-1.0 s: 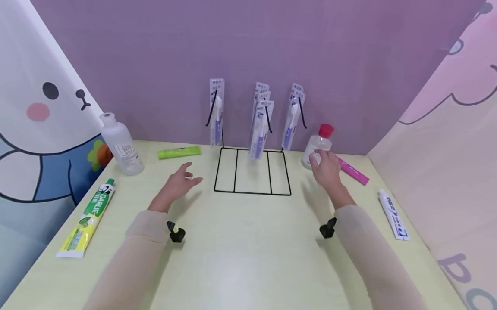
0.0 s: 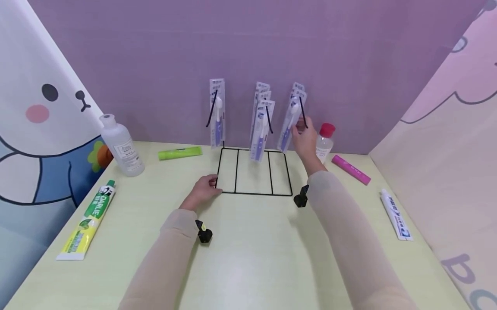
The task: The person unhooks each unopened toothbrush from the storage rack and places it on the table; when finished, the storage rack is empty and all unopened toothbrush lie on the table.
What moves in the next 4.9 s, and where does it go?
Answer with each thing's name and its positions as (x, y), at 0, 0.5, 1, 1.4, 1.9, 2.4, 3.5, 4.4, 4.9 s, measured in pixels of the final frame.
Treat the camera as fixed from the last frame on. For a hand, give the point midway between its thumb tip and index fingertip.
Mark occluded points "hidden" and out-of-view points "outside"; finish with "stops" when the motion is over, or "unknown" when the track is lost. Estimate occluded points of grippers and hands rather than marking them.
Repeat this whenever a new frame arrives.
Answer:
packaged purple toothbrush: (292, 123) (313, 125) (316, 182) (313, 202) (313, 202) (308, 208) stops
packaged blue toothbrush: (291, 110) (291, 110) (291, 110) (291, 110) (291, 110) (291, 110) (291, 114) (332, 163) (333, 200)
right hand: (294, 122) (316, 124) (318, 169) (313, 190) (314, 193) (303, 165) (295, 113) (337, 151) (333, 184)

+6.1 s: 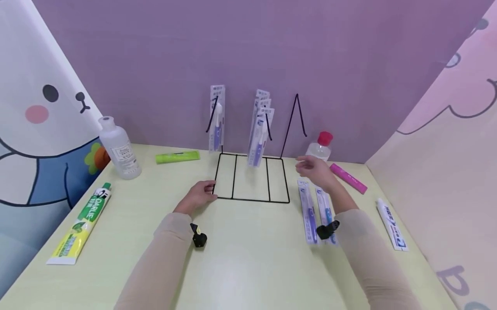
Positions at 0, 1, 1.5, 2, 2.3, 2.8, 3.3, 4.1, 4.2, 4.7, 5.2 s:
packaged purple toothbrush: (261, 138) (265, 139) (277, 158) (287, 216) (286, 241) (287, 246) stops
packaged purple toothbrush: (259, 127) (259, 127) (259, 127) (259, 127) (259, 127) (259, 127) (259, 127) (259, 130) (258, 129) (261, 131) (267, 145)
right hand: (296, 164) (269, 130) (283, 146) (290, 194) (286, 216) (287, 223) (282, 194) (264, 125) (263, 125) (266, 121) (274, 133)

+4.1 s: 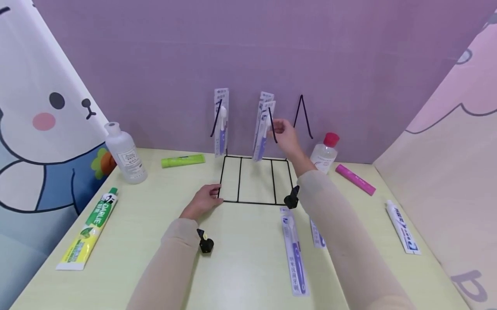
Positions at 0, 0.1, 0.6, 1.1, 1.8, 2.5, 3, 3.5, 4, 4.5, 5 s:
packaged purple toothbrush: (264, 132) (263, 131) (266, 133) (272, 148) (271, 234) (274, 245) (276, 253) stops
right hand: (269, 127) (268, 127) (270, 122) (279, 135) (273, 206) (275, 218) (278, 218) (267, 159) (269, 122) (268, 120) (266, 118)

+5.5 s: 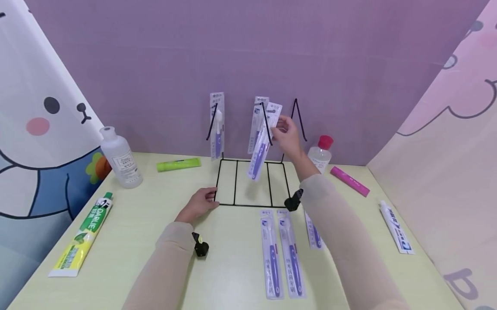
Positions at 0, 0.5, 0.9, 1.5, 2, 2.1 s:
packaged purple toothbrush: (264, 142) (263, 192) (254, 240) (254, 253) stops
right hand: (272, 123) (268, 166) (257, 208) (259, 219) (263, 165) (265, 151)

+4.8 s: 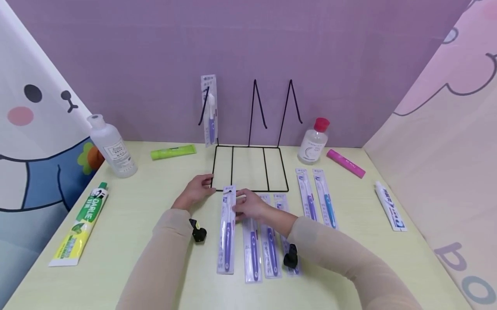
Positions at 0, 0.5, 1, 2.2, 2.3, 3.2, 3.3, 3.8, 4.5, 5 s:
packaged purple toothbrush: (210, 110) (210, 110) (210, 110) (210, 110) (210, 110) (218, 117) (220, 121) (204, 165) (195, 186) (193, 191)
left hand: (212, 182) (212, 183) (212, 182) (199, 117) (199, 113) (211, 113) (213, 116) (198, 152) (190, 172) (190, 136)
right hand: (232, 202) (249, 194) (280, 179) stops

